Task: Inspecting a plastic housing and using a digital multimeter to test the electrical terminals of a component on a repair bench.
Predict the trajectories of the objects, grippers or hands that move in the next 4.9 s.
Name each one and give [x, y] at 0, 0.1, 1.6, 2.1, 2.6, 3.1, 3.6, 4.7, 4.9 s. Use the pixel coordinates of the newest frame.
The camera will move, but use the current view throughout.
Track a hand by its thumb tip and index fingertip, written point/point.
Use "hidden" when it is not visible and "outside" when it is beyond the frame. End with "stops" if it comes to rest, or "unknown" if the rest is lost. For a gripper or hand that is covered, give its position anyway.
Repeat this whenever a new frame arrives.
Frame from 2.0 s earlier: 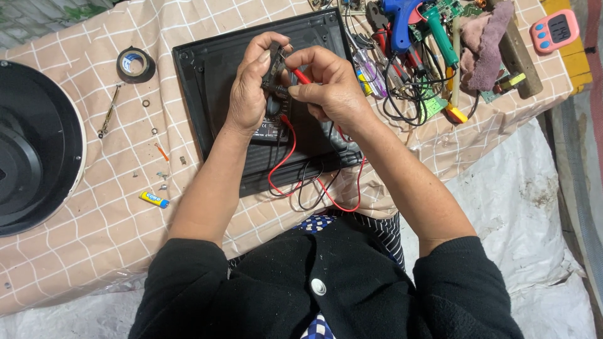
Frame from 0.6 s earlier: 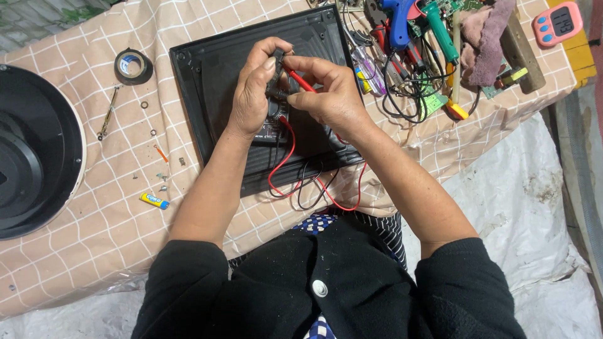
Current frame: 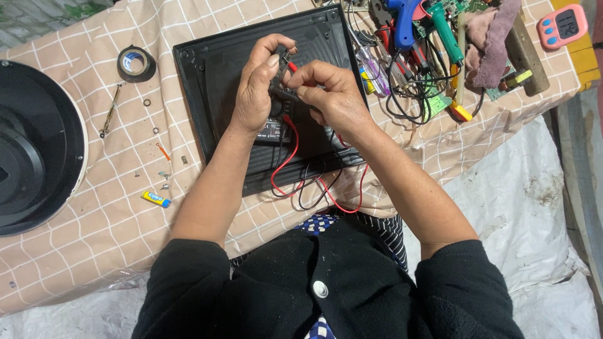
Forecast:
small black plastic component: [281, 68] [281, 68] [279, 69] [282, 71] [281, 72] [248, 51] [221, 49] [221, 68] [223, 72]
black digital multimeter: [273, 121] [273, 121] [273, 121] [273, 121] [273, 121] [273, 121] [273, 121] [259, 104] [261, 104]
red and black test probes: [293, 80] [294, 79] [304, 78] [306, 80] [305, 81] [325, 78] [329, 105] [305, 76] [309, 70]
left hand: [275, 60]/[293, 47] [275, 61]/[294, 48] [253, 48]/[297, 48] [273, 53]/[298, 51] [275, 58]/[296, 51] [226, 35]/[250, 22] [199, 30]/[219, 26] [196, 38]/[226, 45] [214, 43]/[215, 43]
right hand: [297, 88]/[291, 84] [296, 88]/[291, 84] [295, 86]/[297, 70] [296, 89]/[297, 73] [295, 90]/[295, 73] [314, 82]/[317, 67] [315, 118]/[322, 91] [287, 113]/[290, 83] [287, 105]/[293, 75]

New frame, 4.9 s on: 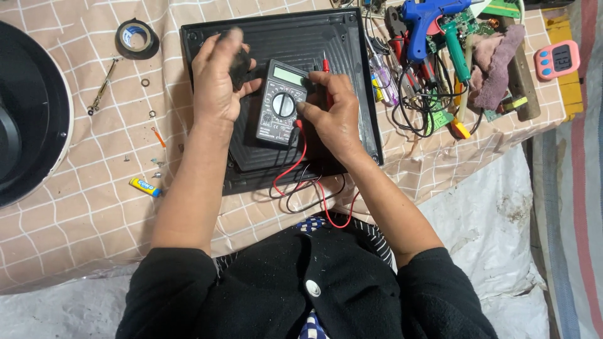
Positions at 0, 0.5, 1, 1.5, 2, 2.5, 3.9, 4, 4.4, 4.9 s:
small black plastic component: [239, 64] [251, 63] [234, 63] [237, 66] [235, 67] [236, 67] [253, 77] [261, 82] [278, 94] [289, 97]
black digital multimeter: [283, 104] [286, 107] [283, 90] [281, 91] [280, 92] [280, 93] [303, 98] stops
red and black test probes: [326, 73] [330, 71] [315, 78] [302, 77] [296, 79] [299, 77] [319, 109] [311, 115] [302, 119] [307, 117]
left hand: [237, 34]/[232, 33] [279, 80]/[266, 49] [265, 62]/[238, 39] [267, 64]/[243, 43] [265, 63]/[240, 44] [265, 63]/[242, 46] [203, 52]/[258, 38] [205, 52]/[273, 53] [226, 61]/[298, 70] [245, 83]/[310, 72]
right hand: [299, 106]/[309, 76] [312, 96]/[312, 82] [285, 104]/[297, 92] [285, 102]/[292, 88] [291, 98]/[287, 87] [288, 103]/[288, 86] [319, 119]/[317, 95] [312, 124]/[309, 99] [303, 129]/[298, 103] [305, 127]/[304, 95]

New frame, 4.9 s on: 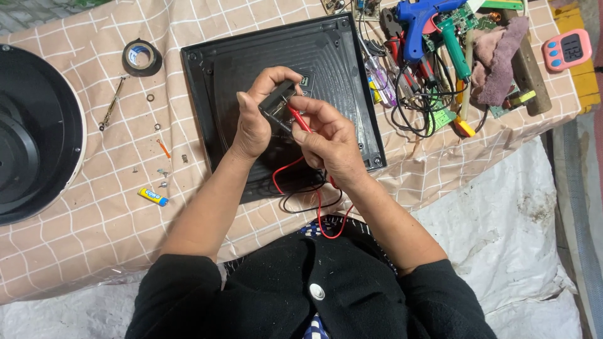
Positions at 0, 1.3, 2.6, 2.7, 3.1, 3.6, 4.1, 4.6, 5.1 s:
small black plastic component: [278, 104] [264, 104] [274, 106] [274, 107] [274, 106] stops
red and black test probes: [297, 121] [277, 130] [294, 126] [294, 126] [295, 125] [294, 125] [296, 121] stops
left hand: [231, 93]/[298, 78] [236, 95]/[282, 85] [253, 99]/[292, 85] [252, 99]/[291, 85] [251, 98]/[290, 85] [251, 99]/[290, 86] [256, 99]/[291, 84] [256, 99]/[292, 82] [251, 98]/[294, 83]
right hand: [295, 132]/[293, 100] [271, 142]/[276, 105] [283, 135]/[290, 96] [283, 135]/[290, 96] [284, 134]/[290, 96] [282, 134]/[288, 96] [288, 129]/[290, 98] [295, 124]/[291, 115] [293, 125]/[291, 111]

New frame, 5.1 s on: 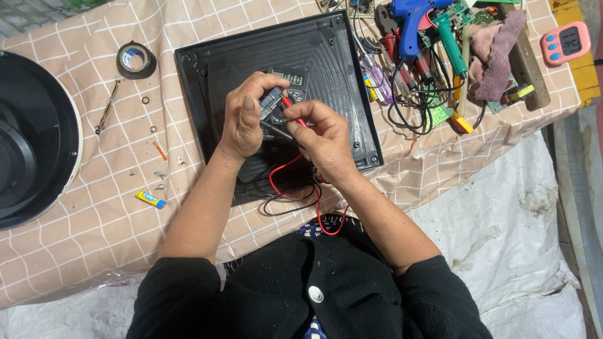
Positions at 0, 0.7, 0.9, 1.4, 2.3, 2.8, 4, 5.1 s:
small black plastic component: [270, 104] [241, 92] [242, 94] [252, 94] [273, 100] [266, 107] [278, 102] [284, 103]
red and black test probes: [292, 117] [324, 100] [323, 101] [325, 106] [301, 86] [300, 88] [305, 116] [310, 117]
left hand: [243, 99]/[288, 83] [190, 54]/[252, 65] [226, 61]/[253, 75] [235, 62]/[264, 71] [251, 74]/[269, 70] [209, 90]/[285, 87] [242, 82]/[297, 77] [256, 86]/[300, 85]
right hand: [288, 125]/[286, 111] [326, 99]/[323, 99] [325, 103]/[322, 101] [315, 116]/[320, 103] [290, 102]/[291, 93] [302, 96]/[292, 101] [292, 129]/[296, 94] [296, 130]/[299, 97]

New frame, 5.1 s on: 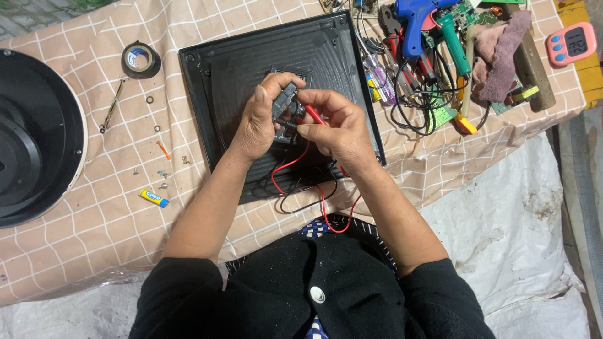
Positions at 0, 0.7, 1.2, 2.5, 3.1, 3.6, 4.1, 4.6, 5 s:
small black plastic component: [285, 103] [286, 103] [287, 103] [288, 103] [289, 104] [284, 102] [229, 77] [232, 77] [239, 79]
red and black test probes: [311, 117] [312, 118] [312, 117] [312, 117] [312, 117] [308, 114] [353, 88] [352, 96] [340, 99]
left hand: [258, 86]/[302, 85] [264, 88]/[305, 86] [263, 87]/[304, 84] [268, 88]/[306, 85] [268, 88]/[304, 85] [257, 97]/[296, 76] [183, 61]/[239, 50] [187, 60]/[240, 50] [191, 58]/[251, 55]
right hand: [297, 130]/[301, 97] [299, 130]/[302, 98] [300, 130]/[303, 98] [300, 130]/[303, 99] [300, 130]/[303, 99] [296, 128]/[300, 92] [353, 100]/[358, 73] [353, 105]/[357, 83] [343, 107]/[345, 85]

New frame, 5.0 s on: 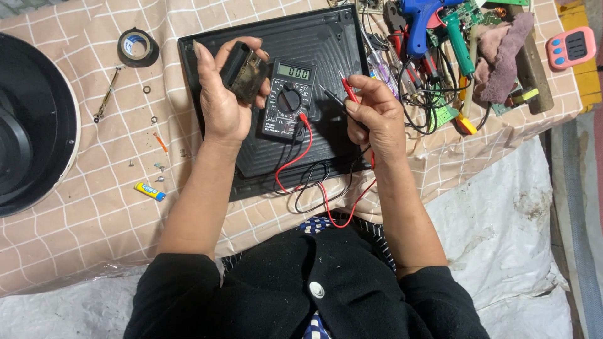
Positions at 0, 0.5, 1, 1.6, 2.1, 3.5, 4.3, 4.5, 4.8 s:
small black plastic component: [245, 72] [243, 73] [236, 69] [240, 69] [240, 75] [274, 101] [283, 106] stops
red and black test probes: [348, 96] [389, 76] [399, 59] [398, 58] [393, 65] stops
left hand: [197, 48]/[258, 47] [189, 45]/[258, 46] [184, 42]/[249, 39] [198, 39]/[251, 37] [194, 40]/[251, 48] [241, 56]/[290, 92] [256, 64]/[298, 95] [258, 67]/[297, 96] [258, 70]/[301, 100]
right hand: [348, 104]/[352, 82] [377, 80]/[387, 53] [398, 72]/[397, 38] [382, 63]/[396, 46] [312, 79]/[313, 77] [297, 98]/[299, 101] [305, 101]/[311, 108] stops

